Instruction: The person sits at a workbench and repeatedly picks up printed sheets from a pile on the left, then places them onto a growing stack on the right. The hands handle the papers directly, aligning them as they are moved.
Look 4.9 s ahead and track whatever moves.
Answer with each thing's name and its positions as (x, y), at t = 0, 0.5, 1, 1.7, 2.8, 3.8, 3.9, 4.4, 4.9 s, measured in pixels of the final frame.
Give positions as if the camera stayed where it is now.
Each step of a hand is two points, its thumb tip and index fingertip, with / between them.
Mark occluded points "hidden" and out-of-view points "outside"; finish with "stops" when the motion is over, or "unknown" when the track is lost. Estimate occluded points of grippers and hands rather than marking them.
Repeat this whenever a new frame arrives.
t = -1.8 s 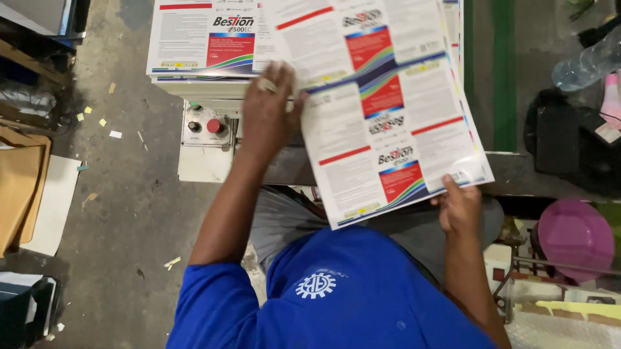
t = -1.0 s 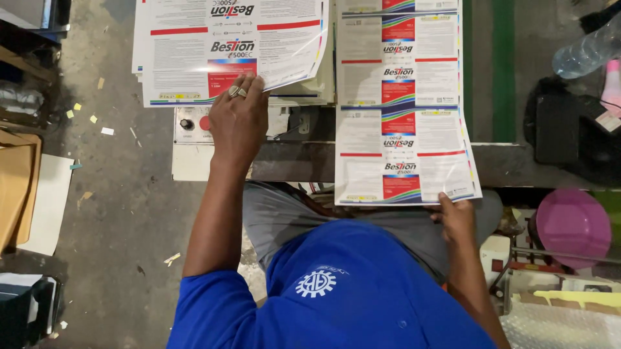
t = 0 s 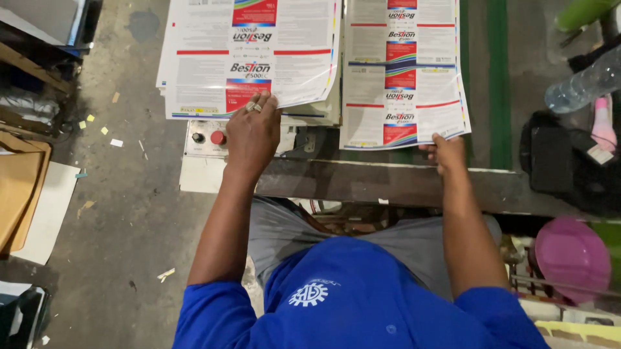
printed label sheet: (402, 66) (398, 25) hidden hidden hidden hidden hidden hidden hidden
printed label sheet: (254, 15) (258, 8) (338, 62) (402, 118) (409, 7) hidden hidden hidden hidden
printed label sheet: hidden (164, 58) (164, 58) (164, 58) outside (417, 68) (421, 84) (406, 65) (419, 17)
printed label sheet: hidden hidden hidden hidden hidden outside outside outside (288, 7)
left hand: (277, 109)/(273, 99) (300, 132)/(298, 113) (286, 140)/(275, 129) (201, 136)/(191, 134) (283, 119)/(266, 87) (311, 118)/(293, 80) (308, 120)/(282, 79) (278, 107)/(280, 95) (330, 132)/(334, 115)
right hand: (434, 134)/(433, 129) (401, 151)/(399, 144) (426, 165)/(436, 146) (457, 202)/(464, 194) (432, 127)/(431, 121) (437, 172)/(436, 164) (444, 178)/(442, 171) (430, 133)/(429, 127) (402, 147)/(397, 138)

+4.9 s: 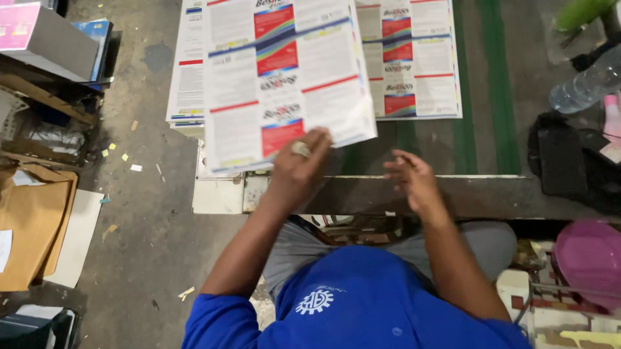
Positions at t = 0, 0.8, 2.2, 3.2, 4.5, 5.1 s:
printed label sheet: (276, 41) (408, 93) (421, 46) hidden hidden hidden
printed label sheet: (189, 44) (189, 44) (319, 73) (416, 127) (426, 30) hidden
printed label sheet: hidden hidden (208, 50) (249, 61) (318, 71) (429, 116)
left hand: (325, 151)/(327, 135) (303, 130)/(274, 95) (382, 193)/(382, 170) (282, 129)/(277, 117) (382, 194)/(381, 172) (308, 115)/(284, 81)
right hand: (402, 160)/(397, 151) (469, 194)/(467, 189) (399, 178)/(390, 165) (456, 206)/(458, 200) (392, 179)/(384, 166) (479, 209)/(483, 201)

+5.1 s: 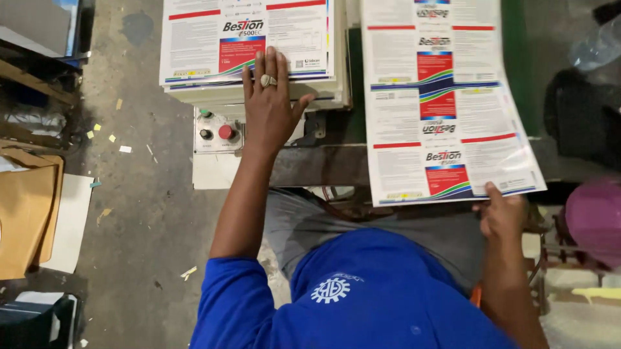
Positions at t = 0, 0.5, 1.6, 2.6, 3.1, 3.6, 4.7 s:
printed label sheet: (437, 87) (421, 74) outside hidden hidden hidden hidden
printed label sheet: (244, 15) (260, 16) (397, 44) (446, 59) outside outside hidden
printed label sheet: hidden hidden outside outside (298, 7) (358, 55) (411, 74)
left hand: (308, 92)/(280, 55) (307, 80)/(295, 59) (347, 135)/(344, 99) (304, 108)/(303, 93) (349, 142)/(350, 125) (360, 144)/(354, 113) (290, 108)/(289, 96)
right hand: (487, 183)/(490, 174) (466, 151)/(467, 146) (446, 164)/(443, 159) (459, 160)/(458, 154) (435, 149)/(436, 138) (449, 164)/(446, 155) (466, 154)/(462, 149)

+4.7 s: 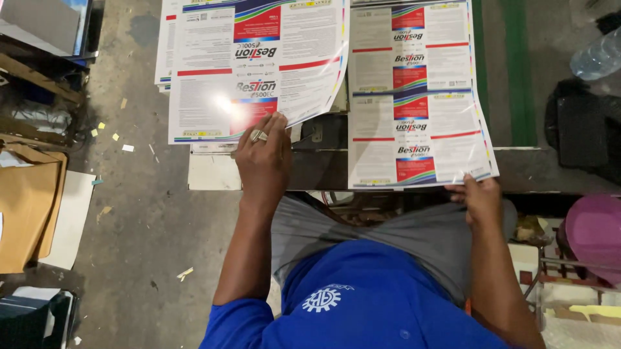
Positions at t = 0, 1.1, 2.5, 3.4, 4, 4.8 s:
printed label sheet: (410, 93) (473, 8) hidden hidden hidden hidden
printed label sheet: (258, 12) (399, 85) (423, 63) (423, 63) hidden hidden
printed label sheet: hidden outside (287, 17) (417, 97) (421, 124) (428, 49)
printed label sheet: hidden hidden (205, 13) (205, 13) (260, 17) (308, 23)
left hand: (284, 130)/(283, 119) (321, 126)/(309, 94) (317, 148)/(318, 134) (307, 104)/(278, 69) (276, 96)/(275, 84) (347, 159)/(346, 145)
right hand: (465, 173)/(462, 167) (465, 190)/(461, 184) (450, 164)/(454, 155) (486, 205)/(485, 198) (480, 218)/(478, 211) (434, 177)/(432, 167)

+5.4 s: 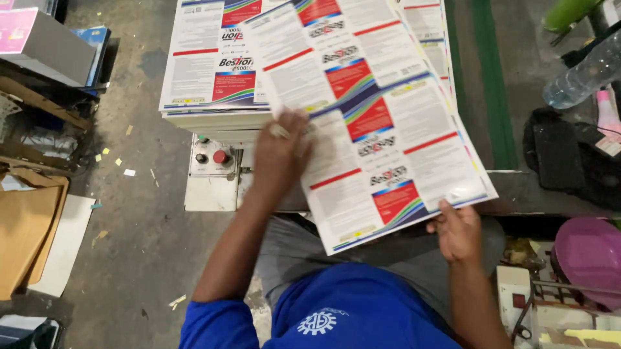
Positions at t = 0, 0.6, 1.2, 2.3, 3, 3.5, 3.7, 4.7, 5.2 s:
printed label sheet: (359, 99) (410, 147) (397, 109) (436, 39) hidden hidden hidden hidden hidden
printed label sheet: (223, 19) (254, 34) (269, 41) (382, 115) (404, 142) (393, 105) (394, 90) hidden hidden
printed label sheet: hidden hidden hidden (237, 29) (260, 45) (257, 47) (263, 43) (408, 125) (406, 140)
printed label sheet: hidden hidden hidden hidden hidden hidden (178, 38) (178, 38) (257, 45)
left hand: (311, 144)/(303, 117) (264, 116)/(259, 100) (283, 143)/(280, 128) (293, 119)/(277, 88) (275, 130)/(274, 118) (275, 139)/(275, 126) (291, 156)/(293, 139) (287, 119)/(260, 86) (276, 120)/(276, 108)
right hand: (442, 202)/(439, 196) (469, 236)/(469, 229) (438, 184)/(437, 179) (455, 213)/(453, 205) (451, 232)/(451, 228) (436, 177)/(434, 174) (433, 192)/(432, 183) (468, 225)/(471, 216) (459, 224)/(458, 219)

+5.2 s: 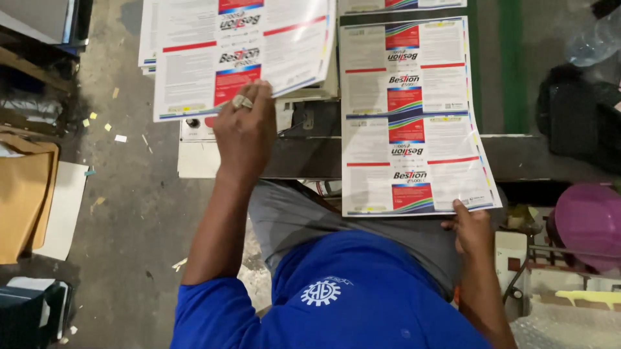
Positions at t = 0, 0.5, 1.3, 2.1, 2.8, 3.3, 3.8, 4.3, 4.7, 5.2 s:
printed label sheet: (406, 116) (400, 73) (446, 19) (446, 19) hidden hidden hidden hidden hidden hidden
printed label sheet: (241, 12) (253, 10) (343, 59) (414, 117) (401, 62) (401, 62) (401, 62) (401, 62) hidden hidden
printed label sheet: hidden hidden (196, 11) (237, 11) (260, 7) (320, 57) (403, 89) (407, 117) (399, 85) (422, 45)
printed label sheet: hidden hidden hidden hidden (175, 20) (175, 20) (175, 20) (235, 5) (240, 6) (294, 37)
left hand: (267, 98)/(266, 85) (279, 119)/(278, 105) (355, 149)/(347, 120) (261, 93)/(258, 79) (287, 124)/(286, 107) (390, 189)/(388, 162) (294, 81)/(265, 42) (265, 91)/(264, 78) (277, 111)/(275, 98) (362, 163)/(362, 143)
right hand: (456, 202)/(455, 197) (446, 156)/(446, 148) (431, 172)/(428, 162) (466, 205)/(465, 200) (445, 164)/(446, 155) (413, 169)/(409, 158) (465, 195)/(466, 188) (466, 202)/(467, 195) (448, 156)/(446, 151) (416, 177)/(412, 162)

